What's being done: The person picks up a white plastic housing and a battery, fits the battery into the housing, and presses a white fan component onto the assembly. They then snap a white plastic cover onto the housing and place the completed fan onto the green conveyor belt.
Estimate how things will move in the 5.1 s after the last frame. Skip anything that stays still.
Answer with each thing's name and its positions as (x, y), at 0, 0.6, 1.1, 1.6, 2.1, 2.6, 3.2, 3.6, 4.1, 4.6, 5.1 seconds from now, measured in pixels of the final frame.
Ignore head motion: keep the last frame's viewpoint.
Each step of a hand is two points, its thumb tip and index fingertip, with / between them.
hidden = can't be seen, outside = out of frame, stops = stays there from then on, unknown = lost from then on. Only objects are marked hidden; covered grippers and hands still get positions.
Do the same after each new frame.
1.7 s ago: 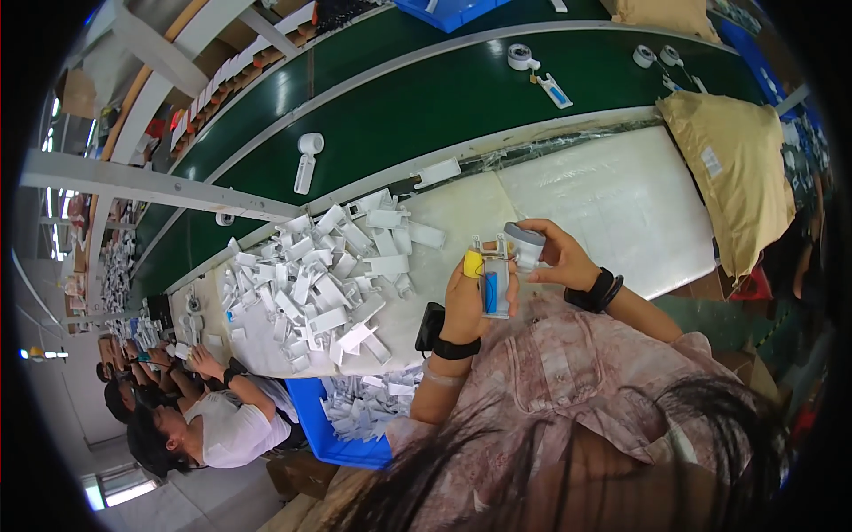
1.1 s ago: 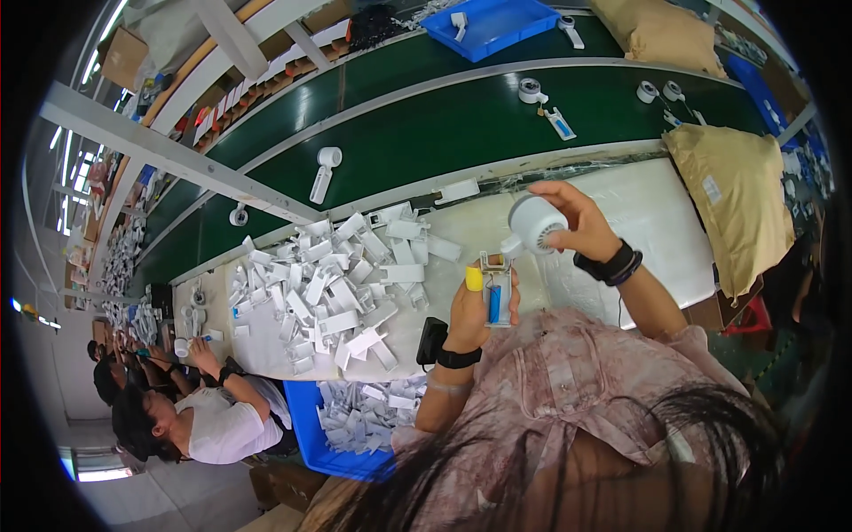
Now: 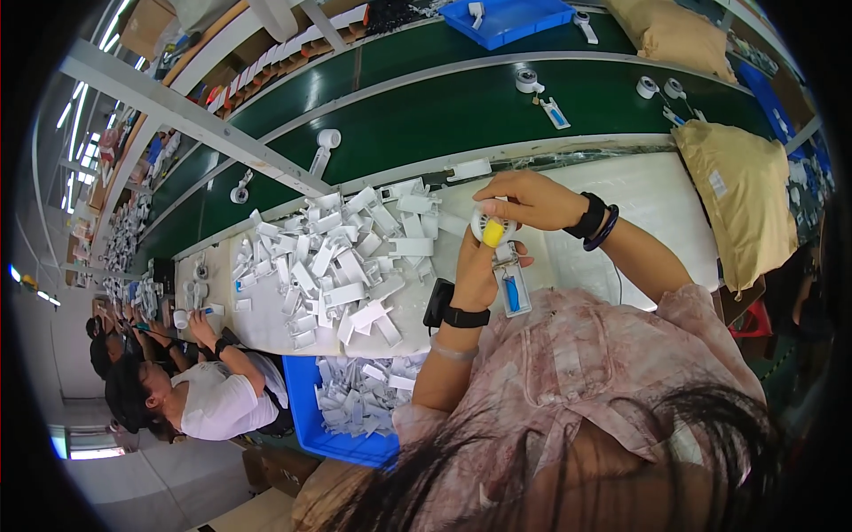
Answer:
white handheld fan with blue battery: (505, 258) (479, 246) (462, 239) (436, 241) (427, 237) (416, 248) (413, 247) (418, 250) (422, 251) (420, 254) (429, 254)
white plastic cover: (470, 169) (470, 169) (470, 169) (465, 174) (463, 212) (468, 224) (446, 254) (451, 256) (456, 258) (455, 252) (470, 287)
left hand: (488, 220)/(504, 213) (472, 224)/(469, 210) (451, 224)/(448, 213) (418, 225)/(418, 218) (405, 221)/(407, 215) (395, 235)/(395, 226) (410, 237)/(396, 230) (414, 240)/(402, 231) (412, 244)/(406, 233) (412, 246)/(403, 235) (424, 243)/(423, 230)
right hand: (487, 210)/(484, 208) (524, 233)/(501, 224) (500, 250)/(483, 234) (478, 179)/(471, 166) (477, 223)/(476, 207) (482, 234)/(481, 220) (462, 273)/(456, 243) (461, 275)/(458, 245) (473, 278)/(466, 246) (471, 275)/(460, 244) (495, 298)/(465, 278)

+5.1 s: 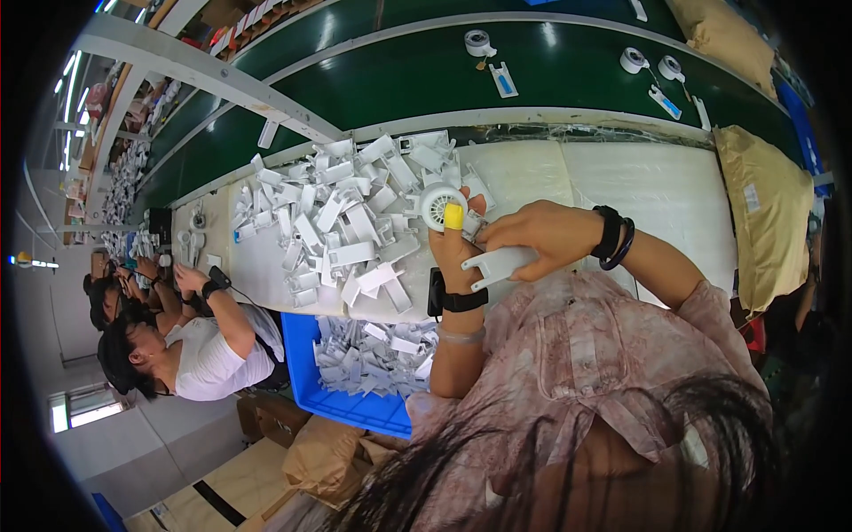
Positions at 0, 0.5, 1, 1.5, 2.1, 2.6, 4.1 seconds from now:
white handheld fan with blue battery: (454, 218) (462, 217) (459, 212) (461, 214) (470, 218) (487, 205) (453, 34)
white plastic cover: (499, 265) (507, 226) (498, 227) (496, 228) (496, 233) (518, 232) (453, 53)
left hand: (450, 206)/(448, 190) (450, 206)/(448, 188) (453, 206)/(440, 189) (453, 206)/(443, 189) (450, 211)/(451, 194) (492, 215)/(459, 184) (450, 90)/(431, 76)
right hand: (524, 278)/(493, 252) (533, 257)/(509, 222) (506, 250)/(501, 216) (504, 253)/(500, 215) (504, 263)/(505, 226) (510, 255)/(510, 218) (565, 215)/(562, 213)

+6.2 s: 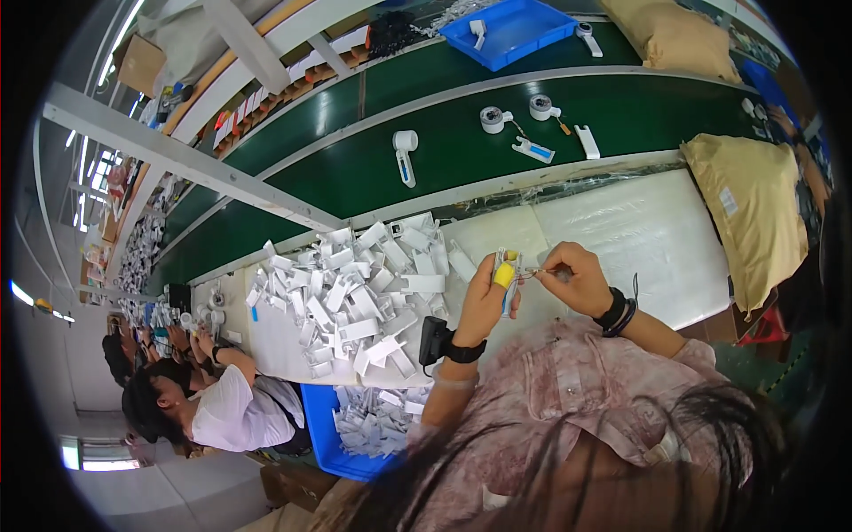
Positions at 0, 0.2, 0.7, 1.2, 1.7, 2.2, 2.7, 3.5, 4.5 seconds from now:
white fan housing with wired head: (507, 273) (511, 274) (522, 281) (529, 281) (528, 283) (533, 283) (533, 285) (538, 287) (537, 291)
left hand: (510, 269)/(515, 255) (510, 279)/(514, 253) (520, 294)/(524, 263) (527, 298)/(531, 268) (525, 300)/(532, 273) (528, 300)/(535, 276) (532, 296)/(533, 278) (541, 295)/(544, 287) (533, 298)/(538, 290)
right hand: (541, 278)/(548, 274) (542, 277)/(543, 270) (544, 287)/(542, 282) (544, 289)/(543, 282) (545, 288)/(545, 281) (545, 288)/(545, 282) (544, 292)/(544, 285) (548, 297)/(550, 289) (546, 298)/(548, 293)

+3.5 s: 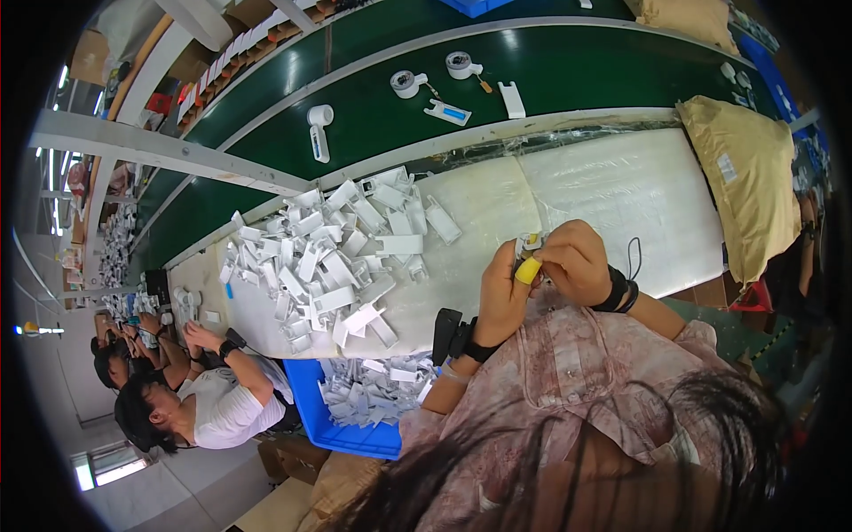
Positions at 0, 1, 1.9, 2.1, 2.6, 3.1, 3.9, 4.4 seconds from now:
white fan housing with wired head: (528, 250) (526, 251) (528, 217) (538, 224) (551, 260) (551, 302) (539, 294) (540, 291)
left hand: (531, 259)/(534, 249) (521, 262)/(527, 252) (521, 260)/(527, 241) (522, 267)/(529, 245) (524, 277)/(530, 255) (536, 289)/(543, 276) stops
right hand: (539, 261)/(542, 253) (536, 262)/(539, 256) (535, 263)/(536, 250) (536, 267)/(543, 254) (542, 282)/(542, 270) (550, 298)/(548, 290) (546, 292)/(548, 291) (552, 288)/(552, 289)

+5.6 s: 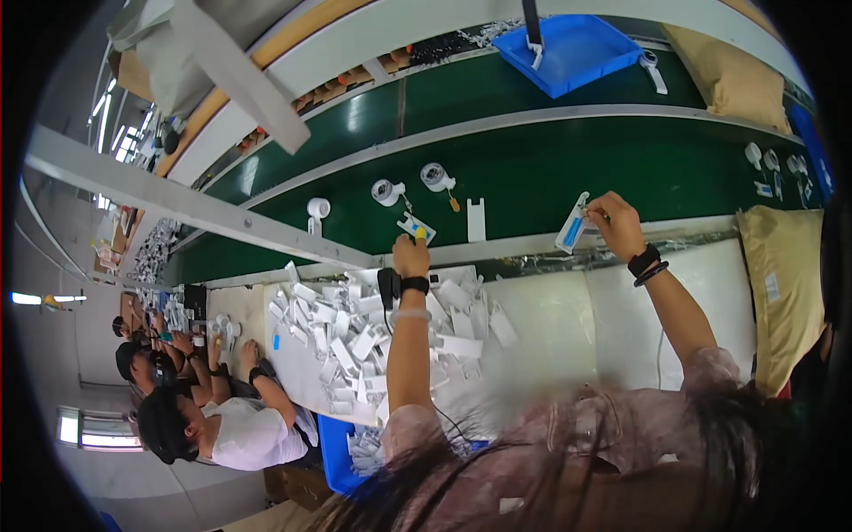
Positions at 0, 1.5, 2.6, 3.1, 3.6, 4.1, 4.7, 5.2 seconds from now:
white fan housing with wired head: (575, 226) (440, 208) stops
white fan housing with wired head: (415, 227) (555, 402) (599, 436) (600, 434) (600, 440) (598, 430) (577, 371) (560, 207)
white fan housing with wired head: (475, 219) (475, 219) (475, 219) (475, 219) (475, 219) (475, 219) (475, 219) (378, 233)
left hand: (420, 238)/(413, 241) (533, 379)/(538, 353) (572, 392)/(577, 366) (574, 399)/(575, 366) (576, 398)/(581, 377) (576, 389)/(581, 369) (519, 325)/(516, 299) (388, 245)/(368, 228)
right hand: (592, 215)/(590, 210) (574, 379)/(566, 362) (596, 387)/(600, 388) (594, 391)/(599, 392) (592, 392)/(596, 392) (595, 391)/(597, 392) (596, 329)/(597, 329) (575, 198)/(577, 195)

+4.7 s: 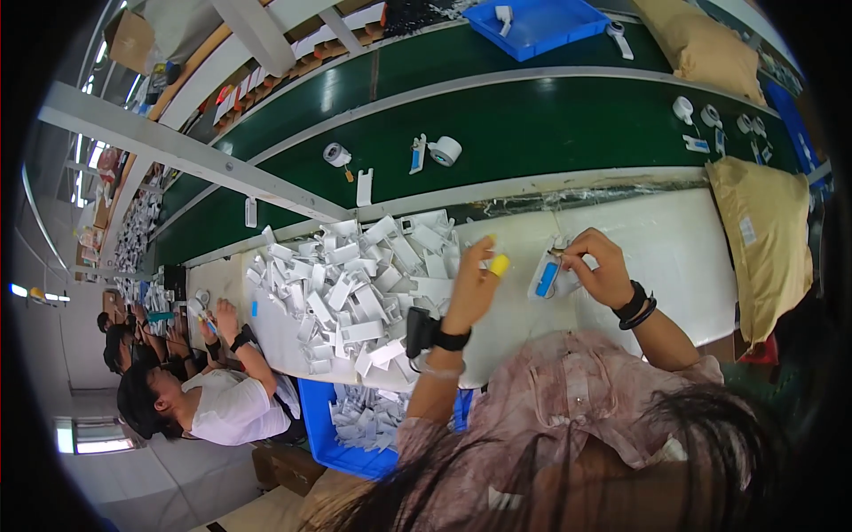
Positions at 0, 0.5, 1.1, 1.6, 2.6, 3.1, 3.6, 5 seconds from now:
white fan housing with wired head: (550, 273) (525, 147) (500, 143) stops
white fan housing with wired head: (363, 188) (352, 191) (335, 188) (495, 262) (559, 331) (569, 333) (568, 332) (564, 321)
left hand: (493, 264)/(488, 238) (363, 206)/(344, 191) (344, 194)/(334, 189) (493, 273)/(501, 254) (540, 323)/(544, 293) (545, 326)/(548, 297) (549, 322)/(548, 305) (547, 319)/(550, 293)
right hand: (568, 259)/(570, 258) (542, 149)/(544, 146) (538, 240)/(534, 235) (527, 299)/(514, 294) (561, 319)/(565, 313) stops

